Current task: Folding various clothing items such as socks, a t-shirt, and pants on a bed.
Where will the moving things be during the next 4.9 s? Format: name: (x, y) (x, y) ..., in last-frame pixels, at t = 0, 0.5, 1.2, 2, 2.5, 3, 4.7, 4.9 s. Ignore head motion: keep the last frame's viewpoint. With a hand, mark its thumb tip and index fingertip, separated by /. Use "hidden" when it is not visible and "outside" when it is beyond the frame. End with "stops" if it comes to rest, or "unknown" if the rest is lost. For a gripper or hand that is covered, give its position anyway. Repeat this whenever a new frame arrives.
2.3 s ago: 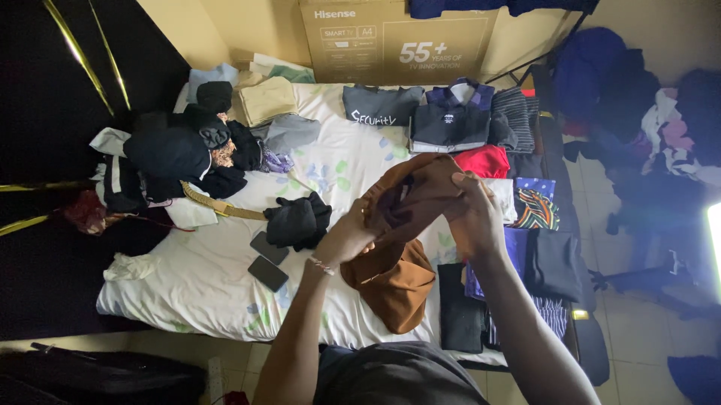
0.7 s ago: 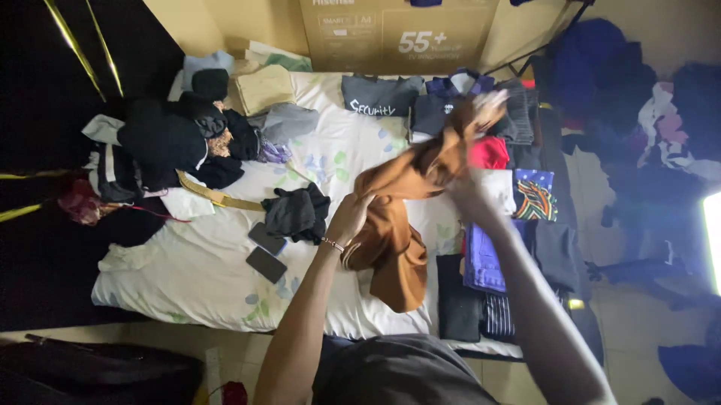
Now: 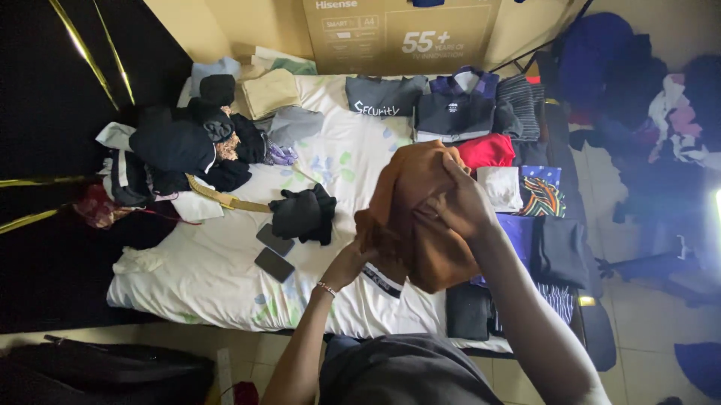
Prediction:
brown pants with white waistband: (417, 216) (389, 220) (431, 202) (410, 250) (409, 196) hidden (405, 70) (405, 113)
left hand: (381, 250)/(374, 236) (372, 159)/(374, 159) (387, 222)/(396, 222) (374, 272)/(375, 267) (341, 148)/(336, 147) unknown
right hand: (449, 158)/(428, 161) (381, 225)/(399, 168) (479, 157)/(464, 146) (466, 290)/(470, 289) (476, 147)/(479, 146) unknown

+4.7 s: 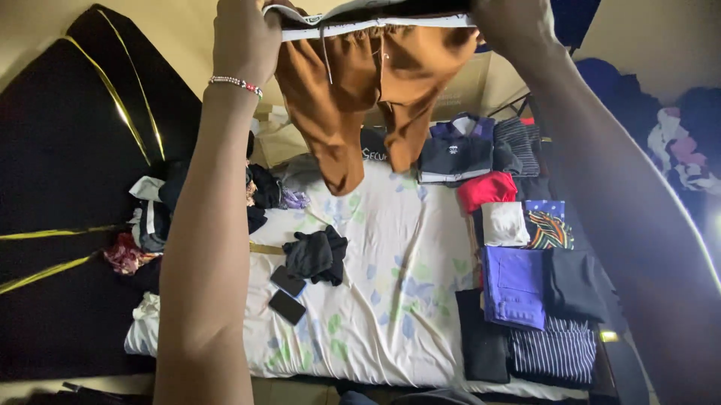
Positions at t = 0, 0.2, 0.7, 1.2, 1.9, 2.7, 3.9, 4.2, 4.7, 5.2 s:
brown pants with white waistband: (370, 84) (371, 121) (359, 249) (355, 236) (351, 218) (347, 208) (356, 227) (361, 209) (378, 153) (370, 137)
left hand: (274, 9)/(263, 3) (278, 79)/(265, 64) (311, 335)/(319, 327) (343, 313)/(352, 315) (378, 273)/(345, 252) (335, 232)/(341, 208) (294, 205)/(290, 199) (321, 232)/(308, 178) (323, 23)/(317, 43) (325, 88)/(317, 73)
right hand: (485, 7)/(486, 4) (474, 65)/(466, 60) (425, 318)/(421, 319) (393, 309)/(378, 295) (372, 267)/(360, 250) (368, 230)/(369, 224) (430, 90)/(439, 97) (449, 140)/(458, 140) unknown

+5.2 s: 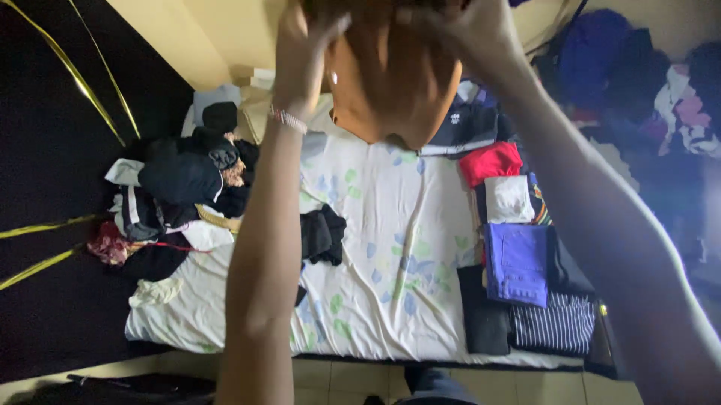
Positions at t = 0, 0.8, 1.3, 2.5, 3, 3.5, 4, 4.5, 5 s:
brown pants with white waistband: (394, 79) (372, 210) (373, 224) (382, 223) (383, 242) (374, 234) (373, 238) (384, 204) (398, 226)
left hand: (346, 20)/(334, 4) (346, 261)/(344, 248) (358, 205)/(354, 206) (354, 258)/(363, 243) (356, 281)/(359, 272) (353, 214)/(347, 212) (359, 220)/(354, 204) (371, 219)/(369, 204) (362, 265)/(361, 264)

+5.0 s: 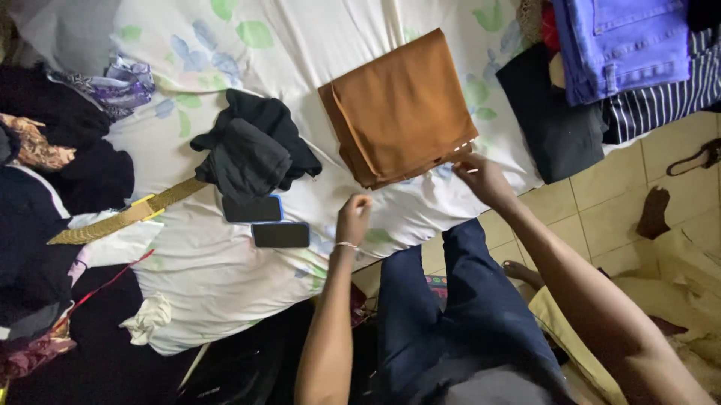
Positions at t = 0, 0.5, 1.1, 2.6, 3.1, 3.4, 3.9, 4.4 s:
brown pants with white waistband: (397, 109) (397, 125) (440, 152) (589, 31) stops
black smartphone: (281, 235) (281, 235) (281, 235) (281, 235) (281, 235) (245, 213) (234, 227) (227, 225)
left hand: (370, 201)/(368, 199) (353, 169)/(356, 175) (428, 186)/(426, 181) (498, 166)/(484, 166) (358, 191)/(340, 199) (281, 183)/(260, 215) (272, 204)/(243, 225) (262, 209)/(239, 224)
right hand: (455, 170)/(455, 159) (461, 114)/(461, 114) (492, 144)/(484, 138) (664, 66)/(675, 49) (468, 151)/(461, 140) (374, 175)/(371, 167) (327, 188)/(325, 180) (323, 169)/(322, 160)

